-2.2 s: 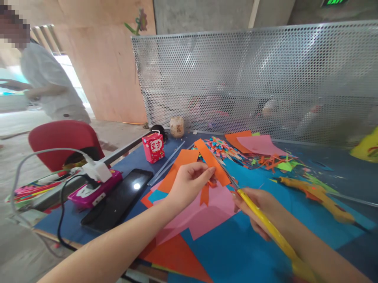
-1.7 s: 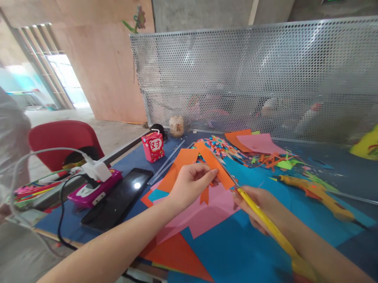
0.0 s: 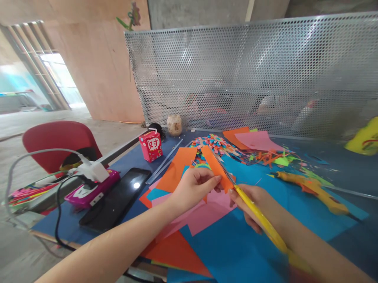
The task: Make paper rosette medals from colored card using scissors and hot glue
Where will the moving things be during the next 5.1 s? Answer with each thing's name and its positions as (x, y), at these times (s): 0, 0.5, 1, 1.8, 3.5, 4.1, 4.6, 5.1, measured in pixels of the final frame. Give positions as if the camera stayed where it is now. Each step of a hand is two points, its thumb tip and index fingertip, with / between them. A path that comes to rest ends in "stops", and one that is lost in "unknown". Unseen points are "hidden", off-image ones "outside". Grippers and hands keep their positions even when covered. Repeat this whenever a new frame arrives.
scissors with yellow and red handles: (239, 190) (238, 190) (238, 190) (241, 183) hidden (251, 188) (249, 194) (249, 195)
orange card strip: (217, 168) (216, 168) (217, 169) (222, 175) (197, 158) (192, 152) (193, 154) (195, 155)
left hand: (223, 178)/(222, 189) (224, 177)/(222, 189) (225, 179)/(224, 191) (224, 181)/(222, 191) (204, 161)/(200, 169) (198, 155)/(198, 161) (202, 158)/(200, 160) (204, 160)/(201, 163)
right hand: (220, 191)/(233, 204) (220, 189)/(232, 203) (220, 187)/(232, 203) (224, 178)/(235, 195) unknown

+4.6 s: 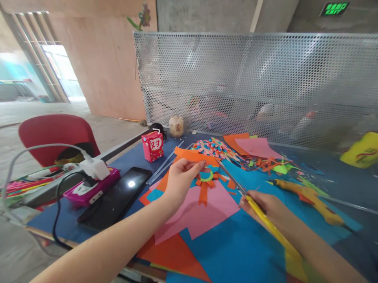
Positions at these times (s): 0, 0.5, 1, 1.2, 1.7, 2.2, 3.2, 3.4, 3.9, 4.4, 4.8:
orange card strip: (197, 157) (199, 158) (201, 160) (201, 159) (201, 159) (201, 159) (196, 155) (190, 152) (203, 153) (200, 147) (206, 151)
left hand: (206, 161)/(204, 163) (208, 163)/(204, 166) (209, 165)/(204, 167) (208, 164)/(204, 165) (208, 164)/(206, 166) (209, 164)/(206, 164) (204, 160)/(203, 161) (199, 156)/(197, 158) (205, 163)/(204, 163) (202, 156)/(202, 157) (207, 161)/(206, 161)
right hand: (237, 201)/(246, 210) (236, 205)/(243, 211) (238, 207)/(243, 212) (238, 206)/(242, 210) (237, 207)/(247, 214) (236, 203)/(249, 216) (238, 206)/(254, 216) (238, 203)/(255, 213) (238, 208)/(254, 216) (237, 210)/(253, 217) (239, 212)/(249, 218)

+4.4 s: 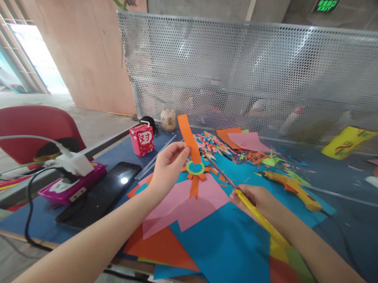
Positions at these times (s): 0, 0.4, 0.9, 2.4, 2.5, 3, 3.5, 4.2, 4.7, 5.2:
scissors with yellow and red handles: (239, 193) (238, 195) (237, 197) (236, 199) (236, 199) (242, 187) stops
orange card strip: (190, 139) (196, 144) (198, 144) (199, 144) (197, 143) (191, 145) (210, 162) (201, 155) (205, 151) (202, 144)
left hand: (192, 149)/(192, 150) (196, 154)/(196, 154) (197, 154)/(198, 155) (197, 155)/(198, 155) (196, 154)/(196, 154) (196, 154)/(194, 156) (207, 170)/(205, 170) (204, 164)/(200, 165) (197, 158)/(196, 155) (194, 153)/(190, 151)
right hand: (227, 201)/(242, 207) (228, 203)/(238, 208) (229, 206)/(239, 210) (225, 210)/(246, 212) (225, 209)/(247, 213) (228, 187)/(241, 202) (228, 186)/(242, 197) (230, 188)/(242, 197) stops

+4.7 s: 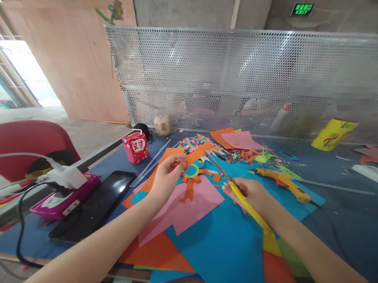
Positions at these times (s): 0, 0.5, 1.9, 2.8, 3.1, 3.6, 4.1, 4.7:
orange card strip: (196, 155) (192, 148) (192, 157) (179, 157) (180, 158) (176, 152) (191, 166) (201, 180)
blue, green and orange paper rosette: (191, 171) (191, 171) (191, 171) (191, 171) (187, 167) (194, 154) (211, 148) (207, 154)
left hand: (188, 162)/(188, 159) (184, 158)/(181, 156) (189, 161)/(186, 162) (180, 159)/(179, 160) (180, 159)/(179, 161) (176, 156)/(175, 157) (191, 167)/(190, 168) (203, 181)/(200, 176)
right hand: (221, 190)/(234, 197) (223, 189)/(235, 196) (226, 185)/(241, 196) (202, 172)/(196, 172) (196, 166)/(195, 165) (205, 153)/(214, 145) (223, 148)/(230, 144) (220, 152)/(228, 145)

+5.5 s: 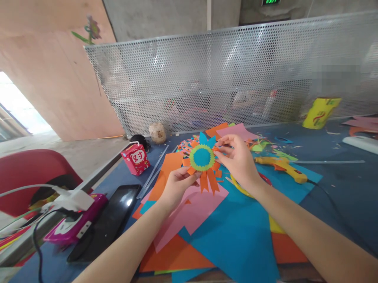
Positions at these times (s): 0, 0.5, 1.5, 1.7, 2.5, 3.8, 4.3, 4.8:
orange card strip: (203, 180) (199, 180) (198, 179) (197, 178) (193, 181) (190, 182) (193, 184) (190, 181)
left hand: (202, 174)/(201, 172) (197, 170)/(198, 166) (194, 168)/(194, 171) (194, 168)/(193, 167) (196, 169)/(196, 167) (197, 170)/(196, 168) (196, 170)/(193, 179) (196, 168)/(196, 170)
right hand: (216, 152)/(222, 144) (211, 155)/(219, 137) (206, 165)/(203, 152) (205, 166)/(202, 153) stops

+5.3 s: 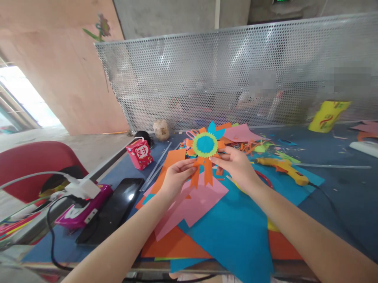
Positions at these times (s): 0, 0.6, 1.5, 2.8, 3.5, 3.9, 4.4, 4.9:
scissors with yellow and red handles: (245, 176) (245, 176) (245, 176) (236, 168) (218, 168) (216, 172) stops
orange card strip: (196, 175) (199, 175) (193, 173) (190, 168) (179, 157) (185, 165) stops
blue, green and orange paper rosette: (205, 144) (199, 152) (210, 146) (199, 170) stops
left hand: (197, 169)/(195, 161) (197, 167)/(197, 163) (197, 165)/(195, 163) (196, 165)/(192, 163) (186, 159)/(183, 157) (190, 161)/(188, 159) stops
right hand: (210, 158)/(210, 153) (205, 163)/(210, 161) (216, 155)/(217, 155) (244, 176)/(242, 171) (216, 174)/(229, 169) (213, 179)/(228, 176) stops

